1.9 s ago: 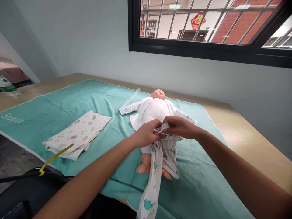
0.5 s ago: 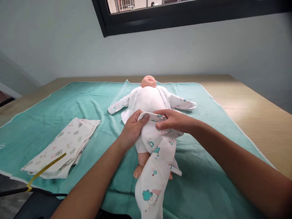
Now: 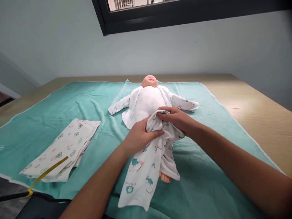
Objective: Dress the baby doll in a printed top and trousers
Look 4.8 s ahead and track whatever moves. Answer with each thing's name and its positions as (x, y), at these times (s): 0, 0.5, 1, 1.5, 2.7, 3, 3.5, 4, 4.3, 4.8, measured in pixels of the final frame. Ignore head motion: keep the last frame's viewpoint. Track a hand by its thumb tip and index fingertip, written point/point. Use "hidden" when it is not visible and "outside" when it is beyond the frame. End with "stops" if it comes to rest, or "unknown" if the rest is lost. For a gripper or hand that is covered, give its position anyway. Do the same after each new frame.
white printed baby trousers: (153, 149) (149, 150) (163, 144) (162, 143) (163, 137) (157, 136) (159, 137) (158, 138) (156, 140) (157, 142)
left hand: (166, 131)/(164, 122) (153, 114)/(150, 122) (154, 120)/(157, 122) (160, 129)/(159, 120) (160, 135)/(159, 126) (150, 125)/(152, 116) (156, 129)/(158, 118) (153, 127)/(153, 120) (149, 130)/(148, 121) (144, 143)/(142, 130)
right hand: (158, 116)/(157, 118) (153, 140)/(150, 130) (156, 120)/(160, 119) (156, 117)/(153, 120) (160, 118)/(154, 118) (162, 121)/(150, 126) (157, 125)/(152, 120) (160, 117)/(156, 117) (157, 124)/(156, 125) (155, 139)/(151, 135)

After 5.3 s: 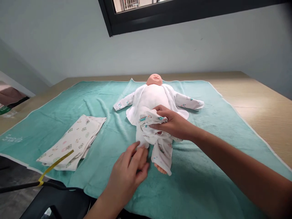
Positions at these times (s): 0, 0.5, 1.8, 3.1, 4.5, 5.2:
white printed baby trousers: (157, 137) (155, 137) (160, 156) (156, 163) (153, 158) (152, 158)
left hand: (142, 160)/(144, 146) (146, 165)/(146, 147) (142, 154)/(138, 138) (166, 176)/(153, 136) (140, 155)/(136, 142) (153, 158)/(139, 143)
right hand: (150, 127)/(150, 126) (150, 129)/(149, 127) (170, 145)/(161, 157) (162, 169)/(169, 165) (136, 146)/(153, 137) (140, 149)/(146, 146)

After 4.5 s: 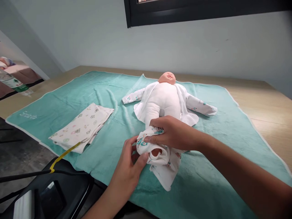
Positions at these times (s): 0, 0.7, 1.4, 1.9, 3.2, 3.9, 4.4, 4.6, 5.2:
white printed baby trousers: (160, 155) (159, 156) (161, 151) (162, 147) (165, 143) (158, 141) (160, 132) stops
left hand: (147, 150)/(143, 137) (161, 155)/(146, 139) (154, 144)/(149, 128) (148, 139)/(146, 120) (141, 121)/(145, 120) (145, 110)/(141, 110) (152, 103)/(152, 101) (151, 103)/(151, 103) (150, 104)/(148, 108)
right hand: (145, 141)/(163, 135) (149, 144)/(154, 143) (150, 139)/(153, 137) (149, 130)/(152, 128) (162, 128)/(156, 124) (154, 119)/(158, 116) (164, 109)/(165, 109) (166, 106)/(168, 105) (179, 119)/(181, 121)

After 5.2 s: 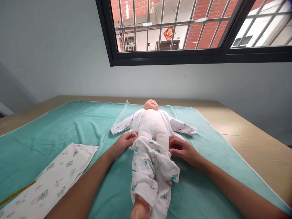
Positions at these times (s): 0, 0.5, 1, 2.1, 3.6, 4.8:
white printed baby trousers: (153, 170) (153, 170) (152, 164) (156, 157) (151, 160) (150, 159)
left hand: (139, 138)/(137, 141) (141, 139)/(136, 143) (137, 126)/(133, 131) (144, 128)/(135, 129) (142, 127)/(141, 126) (140, 116)/(136, 118)
right hand: (169, 150)/(171, 150) (169, 150)/(172, 153) (167, 130)/(172, 135) (165, 129)/(166, 128) (161, 129)/(161, 128) (163, 121)/(168, 124)

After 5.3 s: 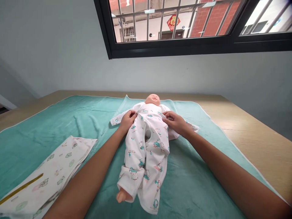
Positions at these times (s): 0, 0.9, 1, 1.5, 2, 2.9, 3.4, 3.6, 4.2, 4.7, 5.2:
white printed baby trousers: (147, 151) (147, 149) (148, 149) (152, 149) (152, 149) (149, 144) (152, 149) stops
left hand: (139, 113)/(138, 115) (139, 129)/(141, 125) (141, 127)/(142, 124) (145, 122)/(144, 119) (142, 120)/(139, 123) (137, 118)/(137, 117) (140, 115)/(139, 116) (140, 114)/(136, 117) (138, 114)/(137, 114) stops
right hand: (163, 118)/(166, 121) (163, 128)/(160, 125) (162, 130)/(158, 124) (160, 125)/(158, 117) (160, 124)/(159, 118) (164, 119)/(163, 119) (164, 112)/(164, 113) (159, 110)/(163, 113) (161, 109)/(161, 110) (157, 109)/(159, 110) (156, 105)/(159, 107)

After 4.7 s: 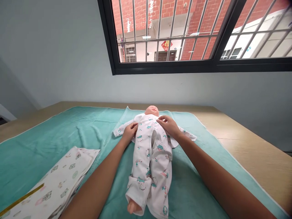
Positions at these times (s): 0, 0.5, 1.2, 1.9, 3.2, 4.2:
white printed baby trousers: (151, 158) (153, 158) (150, 159) (150, 156) (149, 161) (153, 164)
right hand: (158, 120)/(159, 121) (156, 117)/(159, 118) (165, 214)/outside (144, 215)/outside outside (162, 134)/(161, 131)

